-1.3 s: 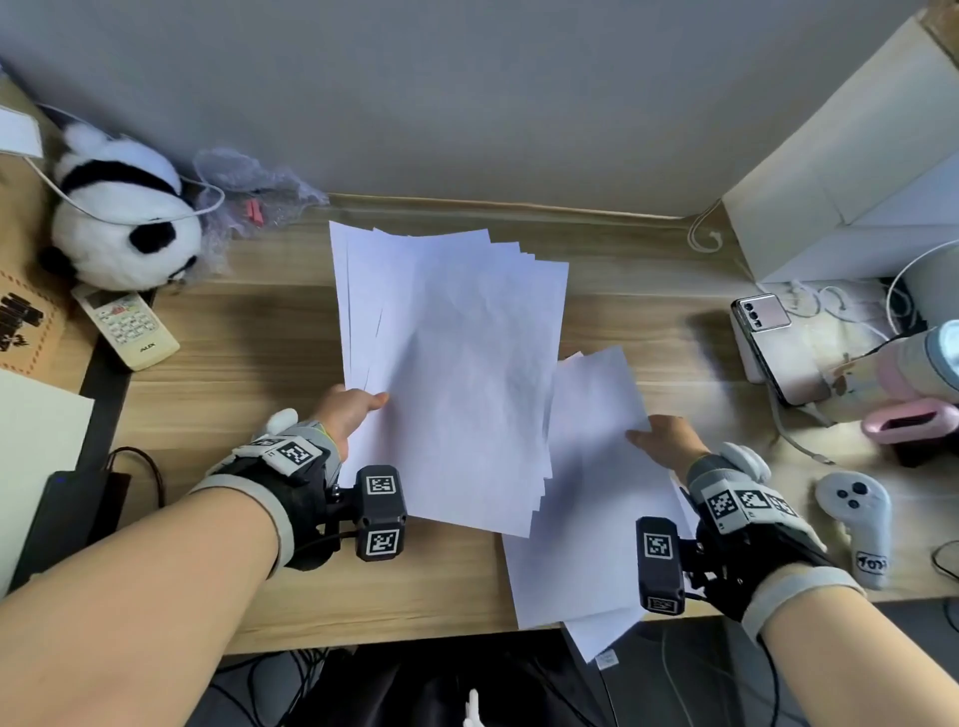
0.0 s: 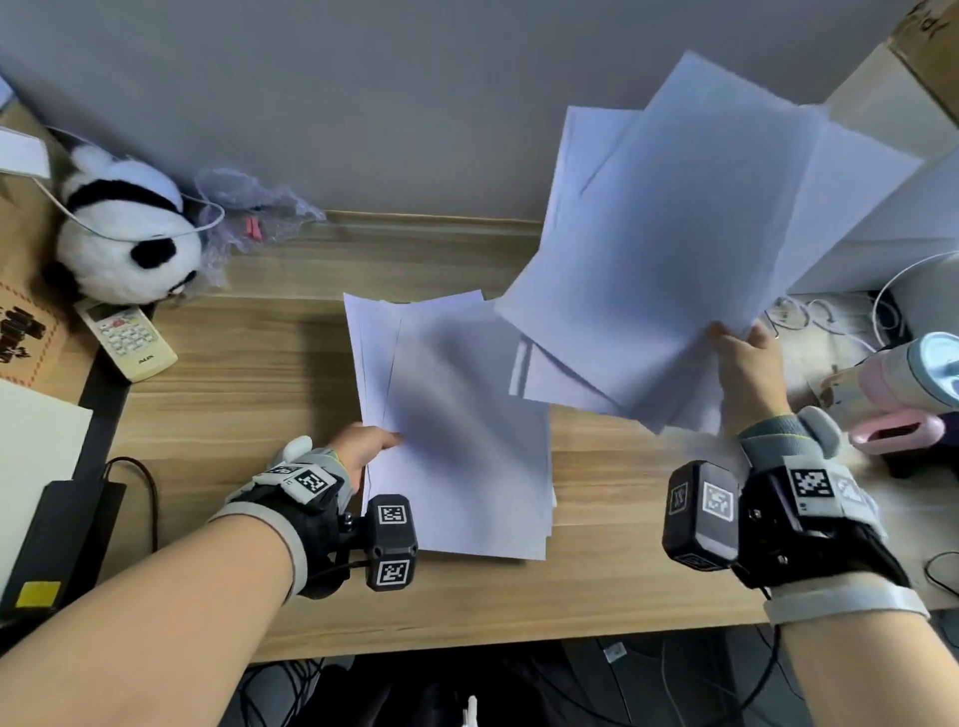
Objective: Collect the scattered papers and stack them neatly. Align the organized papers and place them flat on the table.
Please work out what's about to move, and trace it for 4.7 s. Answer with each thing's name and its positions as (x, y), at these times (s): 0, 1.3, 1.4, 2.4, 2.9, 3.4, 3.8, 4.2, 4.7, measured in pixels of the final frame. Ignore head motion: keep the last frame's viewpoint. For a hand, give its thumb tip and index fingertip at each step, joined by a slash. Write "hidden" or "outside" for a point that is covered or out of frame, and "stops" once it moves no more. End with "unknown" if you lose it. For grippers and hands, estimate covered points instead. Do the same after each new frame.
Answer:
stack of white papers: (454, 427) (506, 300) (530, 259) (565, 261) (528, 302) (519, 304) (511, 348) (502, 324) (502, 323)
left hand: (406, 439)/(390, 442) (442, 362)/(437, 353) (447, 329)/(446, 314) (448, 322)/(437, 320) (437, 354)/(434, 339) (408, 315)/(403, 288) (429, 324)/(409, 308) (415, 327)/(402, 297) (421, 329)/(407, 301)
right hand: (708, 331)/(706, 323) (540, 346)/(548, 335) (555, 316)/(562, 309) (578, 325)/(578, 319) (583, 350)/(577, 346) (603, 333)/(610, 321) (585, 345)/(586, 338) (585, 333)/(592, 313) (571, 351)/(581, 327)

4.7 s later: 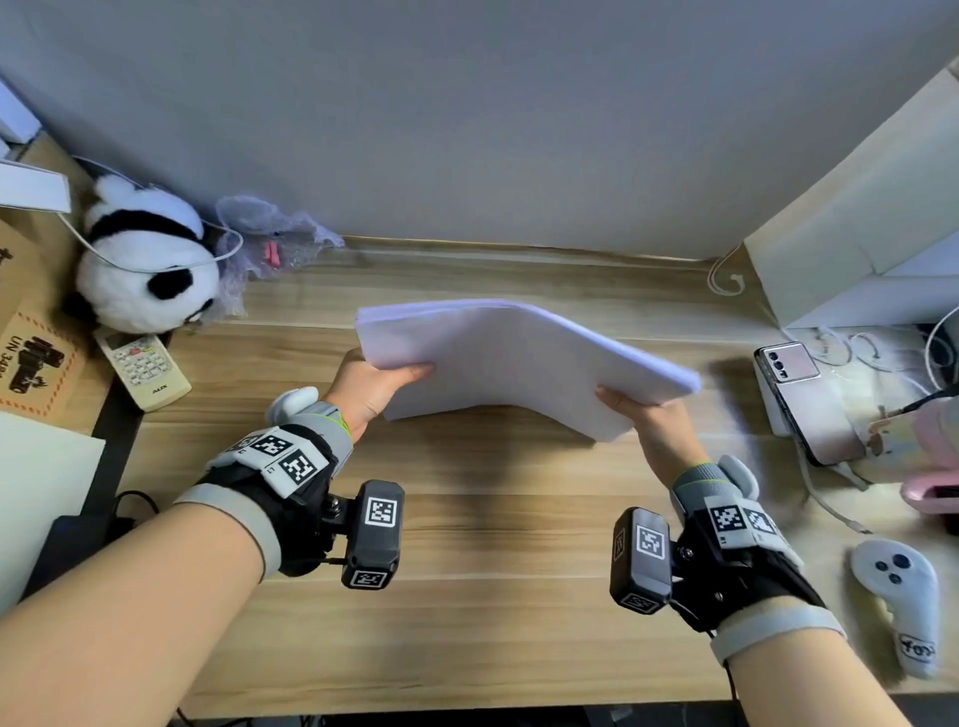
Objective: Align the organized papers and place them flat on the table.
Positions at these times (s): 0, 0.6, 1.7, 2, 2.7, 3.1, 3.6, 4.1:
stack of white papers: (521, 363) (538, 355) (516, 333) (518, 333) (501, 338) (491, 340) (503, 329) (477, 399)
left hand: (436, 367)/(423, 339) (427, 354)/(395, 306) (471, 374)/(453, 354) (468, 370)/(453, 349) (459, 368)/(450, 347) (457, 369)/(447, 353) (448, 361)/(443, 345) (414, 395)/(406, 369)
right hand: (595, 394)/(606, 369) (624, 344)/(634, 361) (547, 368)/(556, 354) (547, 374)/(555, 357) (508, 276)/(519, 191) (477, 296)/(471, 193) (561, 359)/(551, 357) (546, 381)/(537, 385)

